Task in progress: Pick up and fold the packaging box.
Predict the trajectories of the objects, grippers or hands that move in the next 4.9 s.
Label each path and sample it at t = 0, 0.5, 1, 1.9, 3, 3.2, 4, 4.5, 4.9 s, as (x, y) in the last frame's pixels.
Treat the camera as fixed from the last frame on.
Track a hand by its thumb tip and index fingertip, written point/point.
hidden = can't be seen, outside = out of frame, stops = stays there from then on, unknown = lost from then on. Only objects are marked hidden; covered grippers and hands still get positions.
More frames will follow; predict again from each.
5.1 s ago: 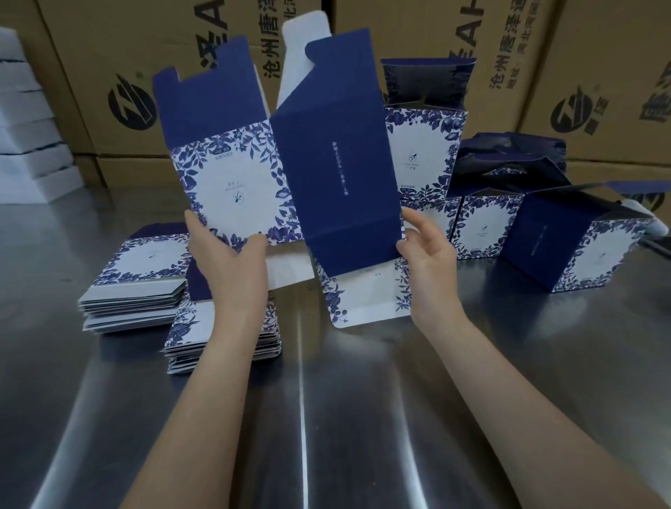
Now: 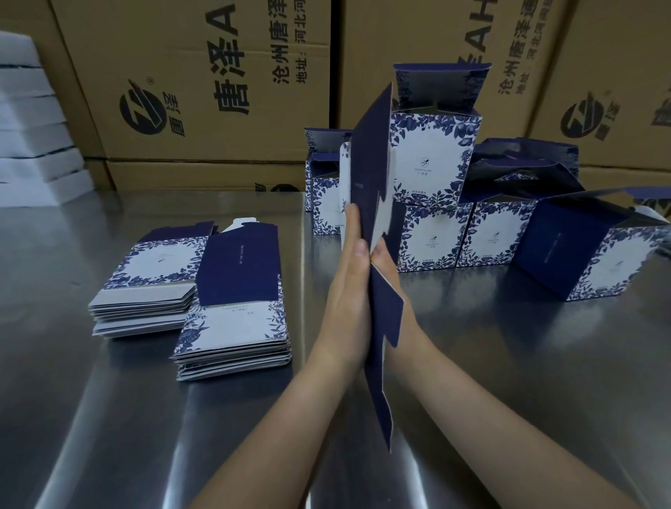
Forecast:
blue and white floral packaging box: hidden hidden (361, 237) (310, 230) (347, 224) (348, 224) (361, 232) (368, 235) (377, 238)

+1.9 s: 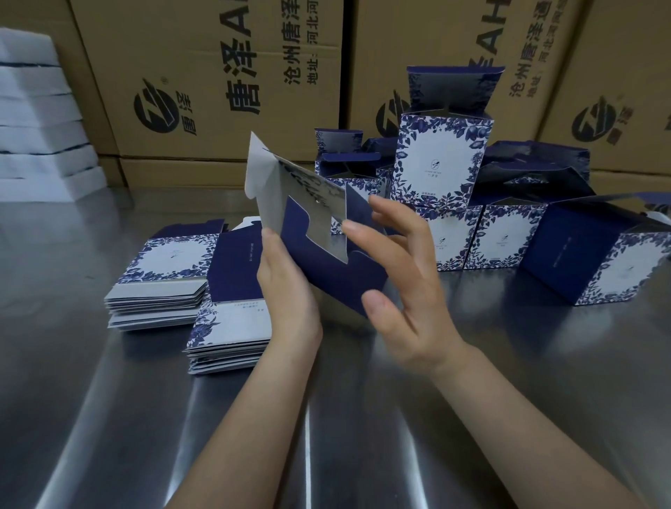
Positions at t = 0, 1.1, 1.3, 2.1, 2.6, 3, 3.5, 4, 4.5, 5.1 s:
blue and white floral packaging box: (323, 229) (359, 224) (360, 224) (372, 232) (379, 235) (388, 238) (387, 243) stops
left hand: (269, 229)/(307, 220) (303, 218)/(313, 218) (302, 219)/(312, 220) (320, 233)/(299, 200) (339, 247)/(330, 193) (377, 255)/(358, 197) (356, 252)/(356, 205) (351, 253)/(349, 206) (351, 251)/(350, 203) (353, 248)/(318, 193)
right hand: (360, 273)/(348, 219) (400, 244)/(418, 204) (396, 240)/(433, 205) (401, 240)/(442, 205) (422, 233)/(409, 189) (426, 227)/(424, 178) (448, 233)/(425, 182) (454, 235)/(425, 184) (429, 226)/(426, 182) (414, 236)/(450, 193)

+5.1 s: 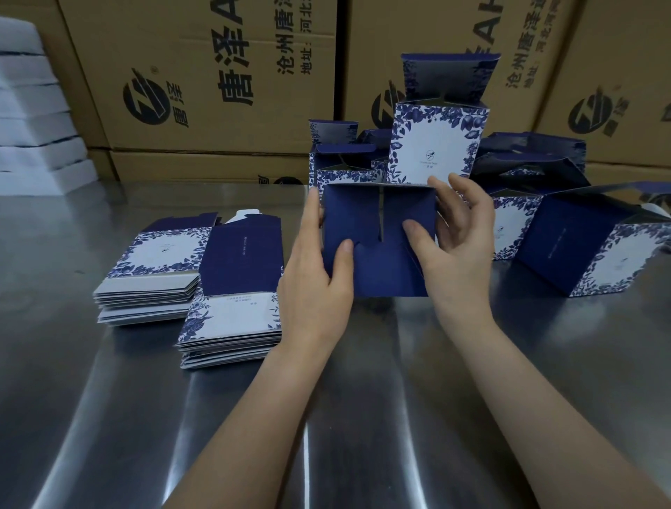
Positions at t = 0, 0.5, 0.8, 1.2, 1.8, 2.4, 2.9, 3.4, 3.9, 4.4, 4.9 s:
blue and white floral packaging box: (380, 239) (377, 241) (378, 244) (372, 252) (370, 260) (370, 248) (370, 242) stops
left hand: (346, 240)/(310, 184) (341, 240)/(318, 198) (335, 228)/(325, 210) (320, 223)/(325, 224) (314, 217)/(318, 249) (318, 219)/(322, 221) (322, 225)/(309, 195) (316, 237)/(304, 193) (322, 236)/(306, 181) (322, 237)/(321, 185) (344, 239)/(318, 188)
right hand: (408, 227)/(445, 183) (407, 227)/(440, 181) (410, 221)/(429, 187) (422, 217)/(422, 201) (420, 216)/(420, 204) (419, 218)/(418, 192) (420, 224)/(422, 192) (410, 233)/(420, 185) (412, 240)/(408, 179) (411, 241)/(397, 203) (380, 247)/(400, 193)

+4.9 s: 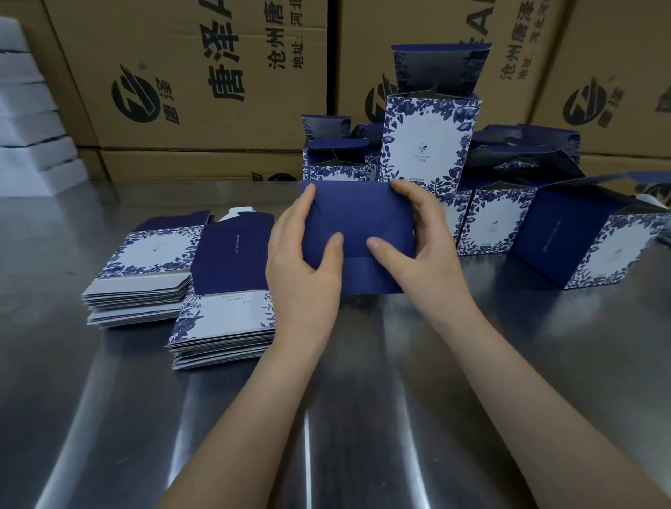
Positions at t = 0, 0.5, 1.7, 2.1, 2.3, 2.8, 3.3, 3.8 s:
blue and white floral packaging box: (359, 237) (358, 244) (359, 246) (359, 242) (362, 237) (357, 228) (338, 211) (341, 204)
left hand: (335, 235)/(307, 183) (339, 237)/(293, 173) (336, 241)/(304, 188) (333, 240)/(300, 177) (335, 240)/(302, 172) (339, 238)/(326, 185) (348, 247)/(356, 199) (256, 207)/(235, 208)
right hand: (372, 242)/(391, 187) (368, 245)/(396, 183) (370, 242)/(402, 192) (369, 240)/(401, 183) (370, 237)/(402, 177) (359, 232)/(403, 184) (375, 224)/(403, 204) (420, 204)/(382, 214)

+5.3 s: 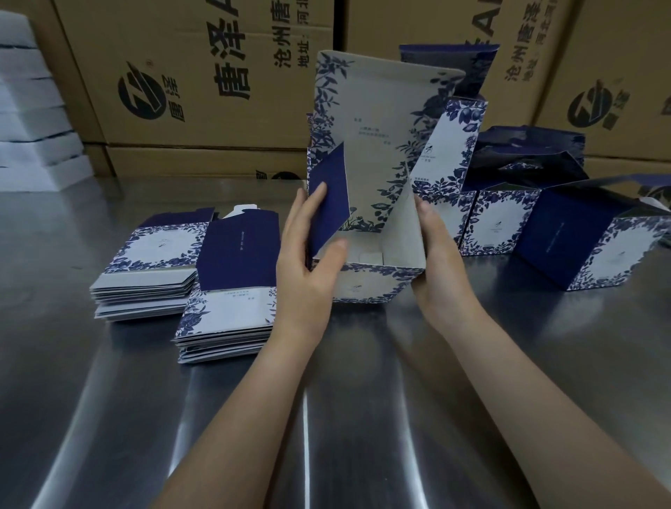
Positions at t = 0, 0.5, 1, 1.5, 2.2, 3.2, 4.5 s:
left hand: (341, 238)/(324, 189) (328, 230)/(332, 201) (324, 244)/(334, 209) (318, 244)/(318, 196) (303, 242)/(308, 204) (319, 224)/(299, 196) (321, 218)/(307, 192)
right hand: (413, 203)/(397, 192) (391, 224)/(401, 192) (390, 231)/(403, 195) (390, 230)/(400, 192) (400, 223)/(384, 213) (399, 221)/(405, 201) (379, 241)/(351, 222)

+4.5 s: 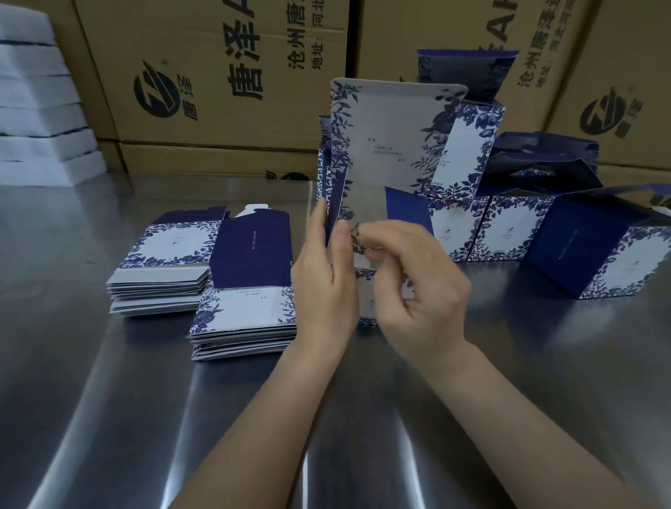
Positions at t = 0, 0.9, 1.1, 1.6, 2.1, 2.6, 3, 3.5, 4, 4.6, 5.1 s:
blue and white floral packaging box: (383, 236) (393, 226) (393, 228) (388, 234) (385, 234) (376, 238) (374, 237) (376, 236) (374, 233) (362, 223) (363, 230)
left hand: (339, 220)/(324, 194) (348, 258)/(332, 202) (348, 261)/(322, 209) (339, 266)/(336, 230) (335, 266)/(337, 244) (329, 263)/(332, 240) (327, 263)/(330, 235) (327, 264)/(325, 230) (328, 260)/(323, 226) (322, 260)/(309, 230) (318, 254)/(316, 219)
right hand: (397, 245)/(371, 225) (374, 240)/(368, 215) (357, 256)/(369, 264) (341, 282)/(342, 283) (333, 277)/(339, 279) (343, 266)/(359, 275) (340, 268)/(341, 289) (334, 273)/(333, 279) (321, 264)/(321, 260) (330, 230)/(312, 227) (446, 200)/(438, 164)

